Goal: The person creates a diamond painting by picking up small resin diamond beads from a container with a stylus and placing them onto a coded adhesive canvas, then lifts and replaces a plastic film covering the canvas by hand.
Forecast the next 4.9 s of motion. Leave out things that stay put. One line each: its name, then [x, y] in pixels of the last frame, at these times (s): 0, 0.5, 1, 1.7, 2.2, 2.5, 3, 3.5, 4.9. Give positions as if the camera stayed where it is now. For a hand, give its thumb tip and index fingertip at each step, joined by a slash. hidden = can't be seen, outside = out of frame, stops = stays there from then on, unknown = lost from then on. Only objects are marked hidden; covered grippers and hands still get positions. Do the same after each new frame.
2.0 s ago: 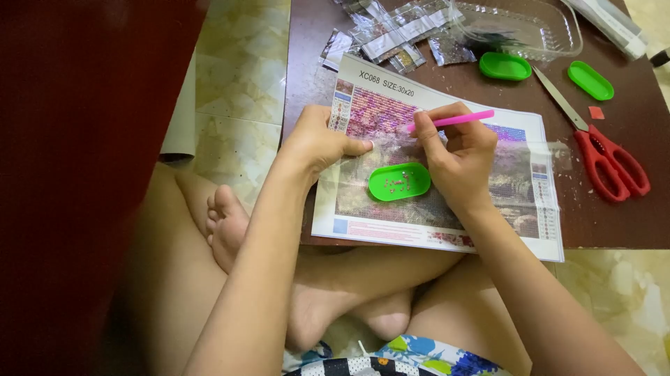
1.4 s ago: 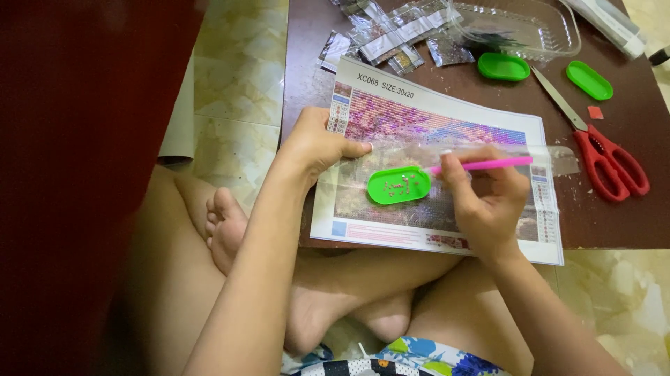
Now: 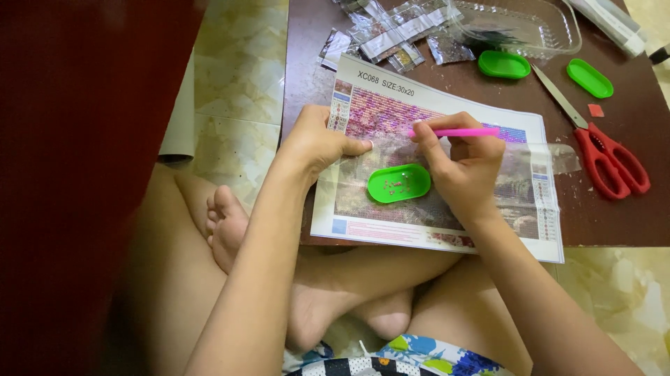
pink diamond painting stylus: [452, 133] [446, 137] [443, 136] [444, 133] [502, 133] [500, 168] [473, 183] [468, 186] [468, 128]
right hand: [416, 126]/[418, 130] [414, 128]/[418, 130] [409, 129]/[415, 133] [413, 130]/[416, 133] [467, 112]/[470, 119] [466, 151]/[461, 157] [436, 175]/[436, 185] [435, 178]/[434, 191] [432, 116]/[433, 120]

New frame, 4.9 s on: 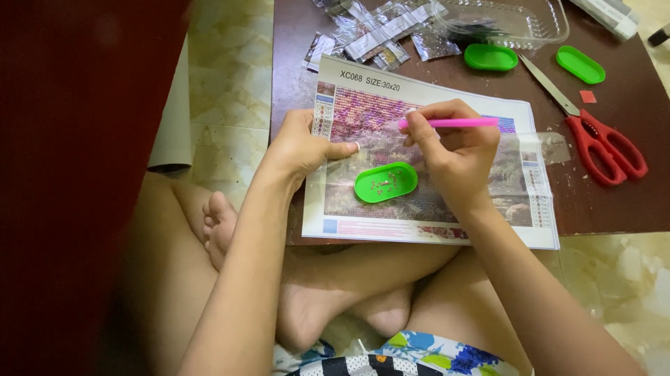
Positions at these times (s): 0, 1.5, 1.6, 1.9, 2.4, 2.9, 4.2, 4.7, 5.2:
pink diamond painting stylus: [447, 123] [453, 111] [456, 111] [452, 119] [443, 120] [448, 118] [464, 151] [442, 179] [445, 178]
right hand: [411, 113]/[412, 117] [424, 101]/[425, 107] [426, 102]/[427, 109] [423, 110]/[424, 116] [414, 113]/[416, 119] [417, 112]/[420, 117] [423, 140]/[424, 148] [408, 171]/[410, 188] [407, 169]/[410, 187]

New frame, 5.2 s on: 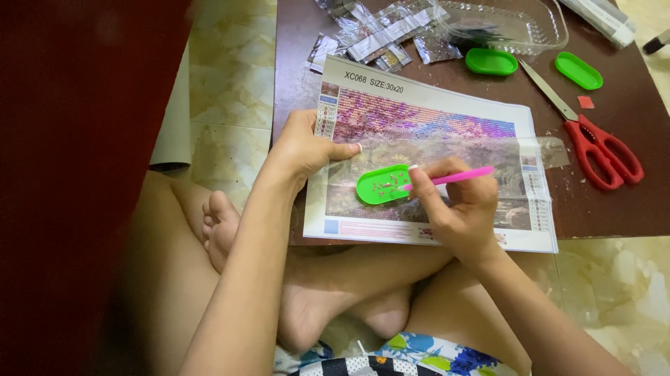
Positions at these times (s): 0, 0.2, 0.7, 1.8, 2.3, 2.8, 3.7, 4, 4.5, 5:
pink diamond painting stylus: [447, 179] [463, 154] [450, 115] [448, 115] [445, 116] [444, 116] [460, 119] [445, 179] [469, 167] [456, 164]
green tray with beads: [387, 184] [387, 184] [387, 184] [387, 184] [387, 184] [387, 184] [387, 184] [387, 182] [401, 163] [393, 171]
right hand: [409, 170]/[412, 188] [427, 140]/[424, 155] [419, 104]/[422, 118] [419, 105]/[421, 118] [415, 106]/[419, 118] [413, 106]/[416, 118] [426, 105]/[423, 113] [402, 204]/[407, 166] [415, 183]/[433, 153] [428, 148]/[428, 134]

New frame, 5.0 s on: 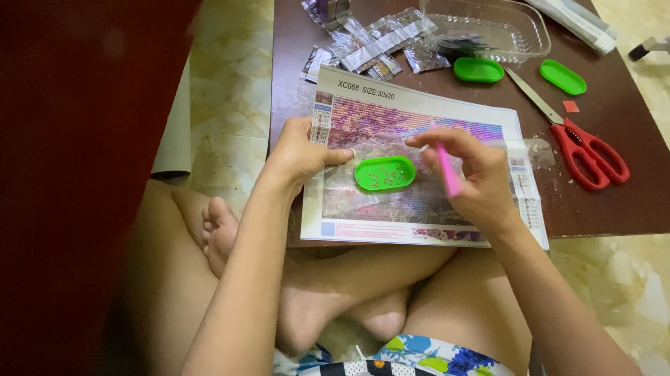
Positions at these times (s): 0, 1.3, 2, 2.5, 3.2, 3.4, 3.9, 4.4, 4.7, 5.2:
pink diamond painting stylus: [445, 167] [463, 159] [447, 124] [443, 123] [444, 123] [451, 124] [451, 167] [443, 169] [455, 163] [443, 126]
right hand: [418, 153]/[418, 140] [438, 147]/[430, 155] [424, 116]/[421, 123] [422, 116]/[418, 124] [422, 115]/[419, 124] [428, 115]/[424, 123] [422, 158]/[419, 169] [418, 161]/[417, 173] [429, 152]/[421, 162] [419, 118]/[417, 128]

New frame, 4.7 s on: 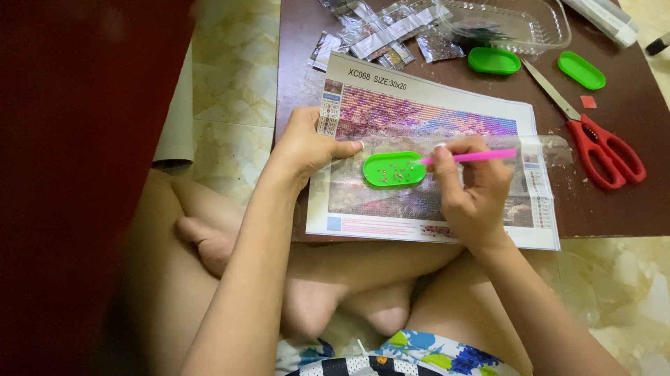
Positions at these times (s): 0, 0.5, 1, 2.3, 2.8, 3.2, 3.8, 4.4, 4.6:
pink diamond painting stylus: [467, 158] [456, 118] [450, 120] [449, 119] [455, 124] [424, 147] [427, 146] [431, 139] [381, 136]
right hand: [441, 145]/[432, 155] [431, 109]/[428, 120] [426, 111]/[422, 122] [426, 110]/[422, 121] [428, 107]/[420, 105] [409, 148]/[402, 117] [406, 142]/[407, 111] [409, 126]/[417, 106] [361, 124]/[363, 97]

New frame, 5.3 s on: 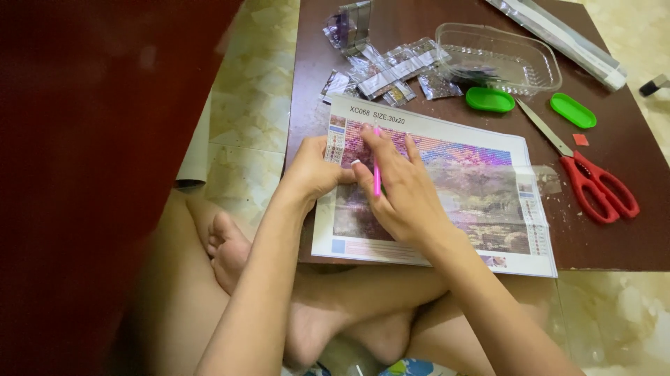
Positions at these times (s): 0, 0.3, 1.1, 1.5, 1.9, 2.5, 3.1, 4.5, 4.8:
pink diamond painting stylus: [377, 164] [371, 171] [376, 174] [394, 159] [379, 163] [390, 156] [409, 146] [398, 134] [404, 129]
right hand: [356, 168]/[361, 135] [351, 177]/[353, 141] [354, 174]/[356, 137] [383, 152]/[386, 180] [369, 163]/[380, 176] [378, 145]/[376, 167] [411, 131]/[401, 112] [373, 126]/[377, 134] [380, 121]/[385, 129]

